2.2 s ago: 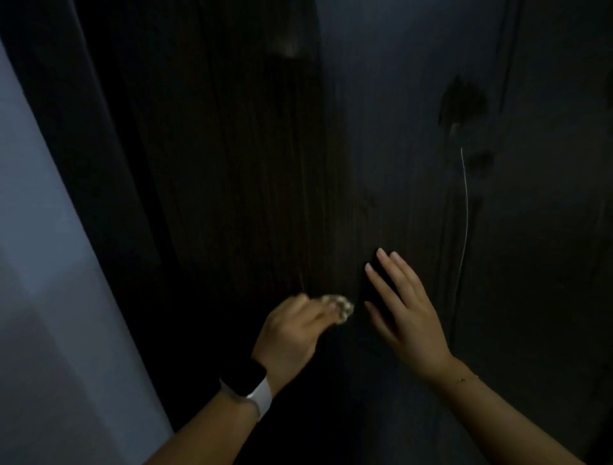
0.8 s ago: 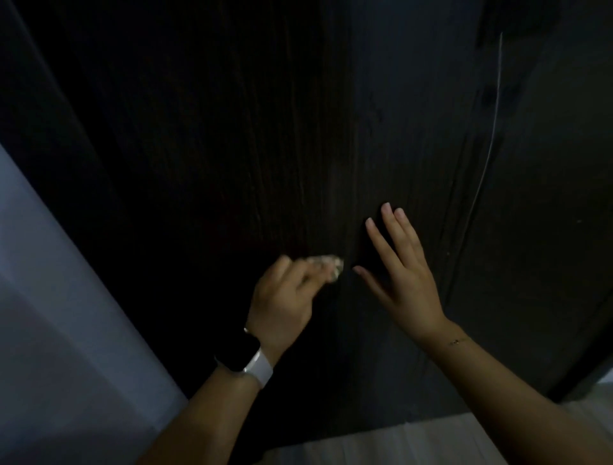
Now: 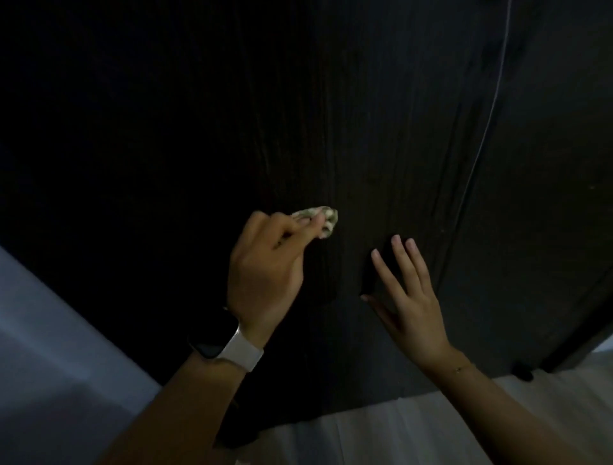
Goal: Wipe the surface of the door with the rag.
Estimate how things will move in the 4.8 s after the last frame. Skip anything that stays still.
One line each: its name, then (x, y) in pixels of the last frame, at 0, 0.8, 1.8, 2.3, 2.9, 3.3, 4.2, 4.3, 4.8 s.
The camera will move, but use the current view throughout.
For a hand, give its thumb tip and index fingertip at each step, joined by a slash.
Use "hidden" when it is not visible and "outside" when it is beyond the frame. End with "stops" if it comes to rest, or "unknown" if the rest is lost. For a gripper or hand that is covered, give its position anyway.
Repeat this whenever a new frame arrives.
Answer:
checkered rag: (319, 220) (284, 304) (308, 371) (327, 386) (332, 392) (318, 369) (314, 366) (315, 381) (301, 323)
left hand: (295, 228)/(312, 211) (268, 311)/(284, 302) (233, 390)/(224, 368) (234, 359)/(171, 345) (244, 359)/(170, 344) (247, 359)/(168, 347) (230, 368)/(174, 344) (221, 377)/(170, 349) (208, 392)/(169, 355)
right hand: (369, 290)/(379, 247) (342, 312)/(340, 275) (320, 363)/(320, 353) (314, 391)/(315, 394) (326, 403)/(324, 398) (320, 373)/(317, 371) (300, 367)/(295, 357) (282, 386)/(278, 380) (285, 319)/(278, 308)

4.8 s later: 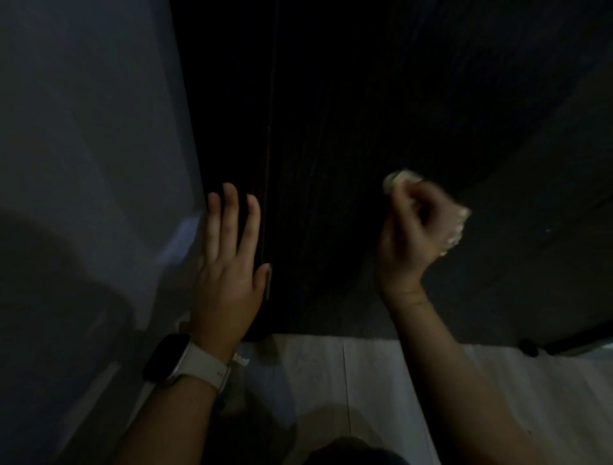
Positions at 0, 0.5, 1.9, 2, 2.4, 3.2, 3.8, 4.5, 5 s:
checkered rag: (426, 203) (429, 153) outside (468, 16) outside (344, 239) (389, 286) (427, 298) outside
left hand: (267, 259)/(246, 191) (265, 261)/(247, 194) outside outside outside (262, 205)/(231, 139) (291, 255)/(270, 196) (292, 248)/(278, 197) (554, 152)/(577, 87)
right hand: (401, 195)/(402, 177) (397, 162)/(386, 137) outside (359, 26)/outside outside (286, 247)/(275, 225) (349, 297)/(342, 289) (401, 300)/(394, 297) outside

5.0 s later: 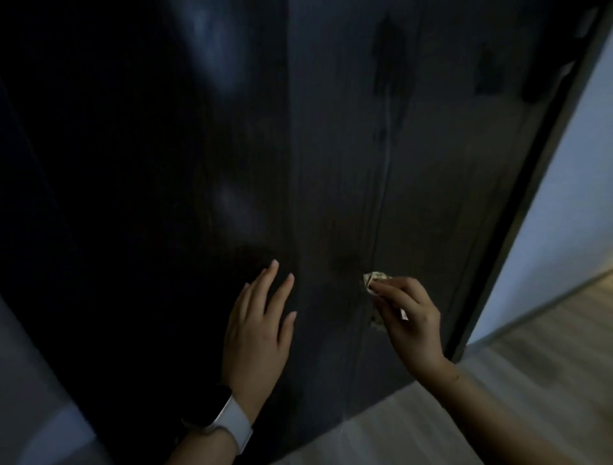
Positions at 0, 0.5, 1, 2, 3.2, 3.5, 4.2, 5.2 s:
checkered rag: (376, 292) (425, 127) (387, 159) (392, 137) (371, 165) (405, 75) outside outside
left hand: (292, 309)/(289, 274) (344, 142)/(354, 107) (346, 117)/(354, 72) (351, 116)/(358, 68) (349, 115)/(353, 71) (347, 52)/(355, 1) outside outside
right hand: (377, 295)/(373, 282) (421, 119)/(434, 88) (389, 162)/(385, 153) (398, 131)/(394, 120) (367, 176)/(354, 159) (404, 82)/(399, 61) (341, 4)/outside outside

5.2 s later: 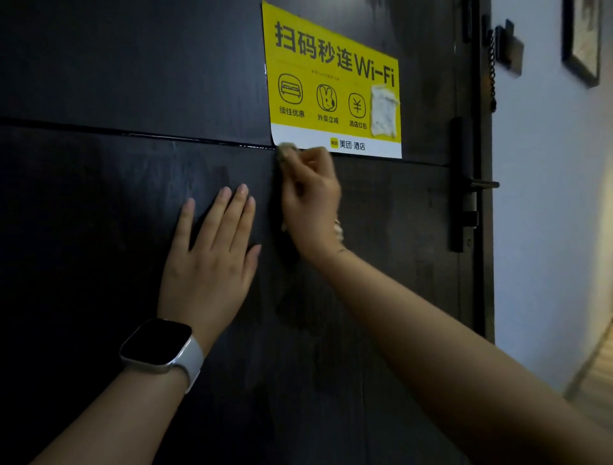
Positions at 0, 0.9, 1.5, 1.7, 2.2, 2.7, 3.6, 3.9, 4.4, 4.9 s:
checkered rag: (291, 163) (303, 168) (351, 174) (321, 189) (241, 199) (252, 224) outside (361, 348) (375, 376) (366, 431)
left hand: (253, 237)/(239, 190) (192, 252)/(180, 202) (193, 252)/(179, 202) (195, 252)/(181, 200) (193, 253)/(194, 203) (191, 252)/(192, 204) (267, 342)/(267, 299) stops
right hand: (289, 170)/(281, 149) (302, 166)/(296, 155) (349, 166)/(344, 161) (324, 191)/(317, 175) (246, 209)/(235, 190) (264, 236)/(248, 216) outside (369, 356)/(361, 344) (383, 385)/(375, 372) (370, 424)/(362, 415)

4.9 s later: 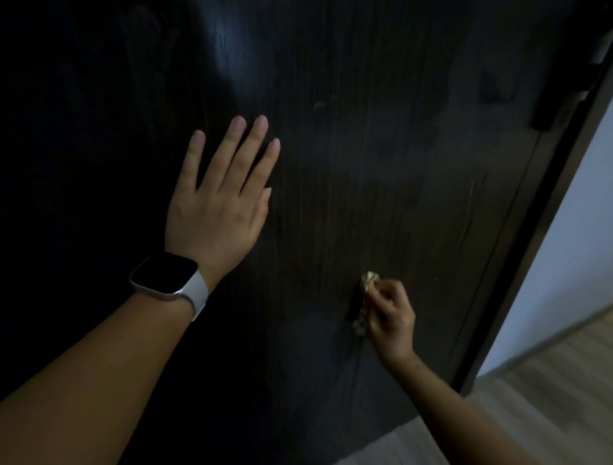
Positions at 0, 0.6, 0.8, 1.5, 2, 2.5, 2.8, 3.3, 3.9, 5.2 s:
checkered rag: (367, 297) (394, 265) (314, 259) (384, 255) (376, 246) (352, 258) (362, 293) (380, 343) (355, 447) (337, 448)
left hand: (266, 182)/(269, 129) (265, 182)/(268, 129) (266, 182)/(269, 129) (264, 183)/(270, 130) (264, 182)/(270, 128) (264, 182)/(267, 129) (264, 182)/(267, 133) (369, 343)/(357, 326) (326, 447)/(326, 447) (332, 446)/(324, 434)
right hand: (372, 292)/(366, 283) (400, 249)/(397, 242) (312, 266)/(299, 248) (393, 241)/(383, 236) (383, 238)/(377, 231) (350, 249)/(347, 247) (361, 285)/(354, 285) (381, 332)/(387, 330) (382, 407)/(381, 407) (410, 411)/(396, 383)

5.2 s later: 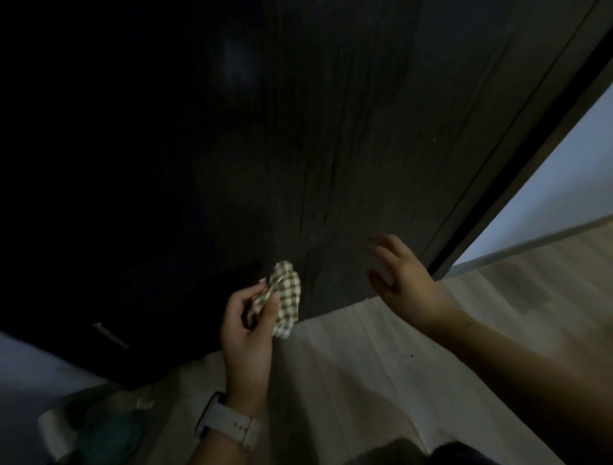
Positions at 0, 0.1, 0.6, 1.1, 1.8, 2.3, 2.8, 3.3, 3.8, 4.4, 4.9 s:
checkered rag: (281, 298) (278, 264) (320, 238) (321, 257) (330, 253) (326, 294) (335, 277) (399, 221) outside outside outside
left hand: (275, 296)/(268, 285) (278, 267)/(273, 263) (311, 229)/(302, 234) (313, 249)/(309, 258) (324, 244)/(322, 252) (322, 281)/(321, 287) (328, 269)/(324, 275) (391, 202)/(390, 199) outside outside outside
right hand: (371, 275)/(362, 248) (363, 262)/(349, 236) (357, 229)/(350, 202) (350, 231)/(351, 203) (349, 231)/(354, 208) (348, 230)/(351, 207) (360, 230)/(355, 209) (469, 190)/(460, 150) unknown

